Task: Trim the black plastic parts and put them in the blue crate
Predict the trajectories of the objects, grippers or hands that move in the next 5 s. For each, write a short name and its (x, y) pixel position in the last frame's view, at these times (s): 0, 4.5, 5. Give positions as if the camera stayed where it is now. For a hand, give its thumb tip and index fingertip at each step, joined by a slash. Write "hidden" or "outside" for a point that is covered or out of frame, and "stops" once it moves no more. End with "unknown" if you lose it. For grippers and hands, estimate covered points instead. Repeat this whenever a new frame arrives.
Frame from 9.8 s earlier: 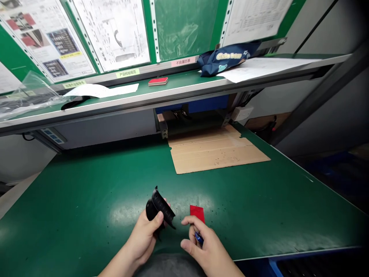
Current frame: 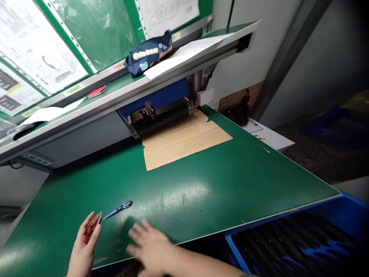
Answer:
red and grey sanding pad: (99, 220) (162, 200) (162, 200)
left hand: (98, 222)/(94, 212) outside unknown

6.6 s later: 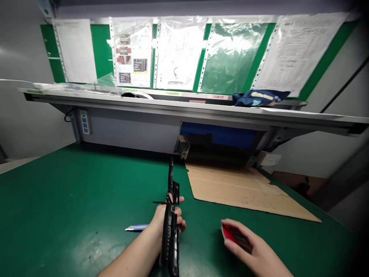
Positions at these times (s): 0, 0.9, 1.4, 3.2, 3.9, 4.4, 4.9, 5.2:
red and grey sanding pad: (228, 233) (203, 210) (201, 220) (209, 211) (218, 208) (217, 218) (222, 219) (224, 212)
cluster of molded black plastic parts: (171, 215) (183, 218) (184, 222) hidden (186, 227) (190, 229) (197, 227) (211, 237)
left hand: (173, 193)/(182, 198) (184, 209)/(188, 226) (188, 213)/(187, 230) unknown
right hand: (228, 236)/(219, 223) (201, 220)/(202, 207) (203, 236)/(198, 219) (209, 222)/(202, 211) (211, 209)/(210, 210) (211, 217)/(204, 221) (214, 220)/(207, 225) (233, 209)/(217, 202)

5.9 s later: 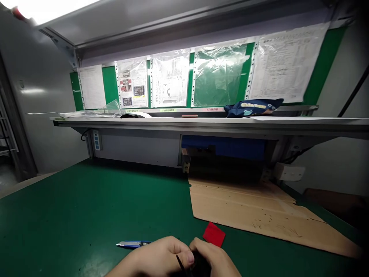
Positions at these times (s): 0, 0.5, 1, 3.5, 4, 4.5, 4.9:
blue utility knife: (135, 245) (135, 245) (135, 245) (135, 245) (160, 234) (189, 222) (186, 236)
cluster of molded black plastic parts: (192, 265) (183, 225) (191, 235) hidden (132, 198) (154, 234) (162, 253)
short black plastic piece: hidden (234, 223) hidden hidden hidden (185, 251) (185, 251)
left hand: (197, 261)/(182, 275) (173, 210)/(168, 223) (183, 224)/(173, 234) unknown
right hand: (194, 267)/(200, 266) (213, 222)/(216, 223) (202, 249)/(202, 244) unknown

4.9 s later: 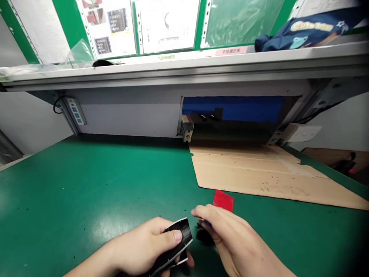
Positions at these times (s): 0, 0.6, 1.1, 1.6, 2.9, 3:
blue utility knife: (206, 224) (231, 213) (235, 215) (211, 233) (230, 212) (232, 215)
cluster of molded black plastic parts: (172, 245) (172, 251) (174, 253) (170, 238) (174, 238) (174, 238)
left hand: (182, 229)/(192, 261) (183, 234)/(199, 259) (182, 239)/(187, 269) (177, 219)/(182, 229) (173, 219)/(175, 210) (173, 218)/(175, 209)
right hand: (209, 224)/(196, 217) (188, 239)/(196, 222) (187, 230)/(200, 237) (204, 247)/(206, 245) (183, 239)/(199, 238) (191, 241)/(205, 242)

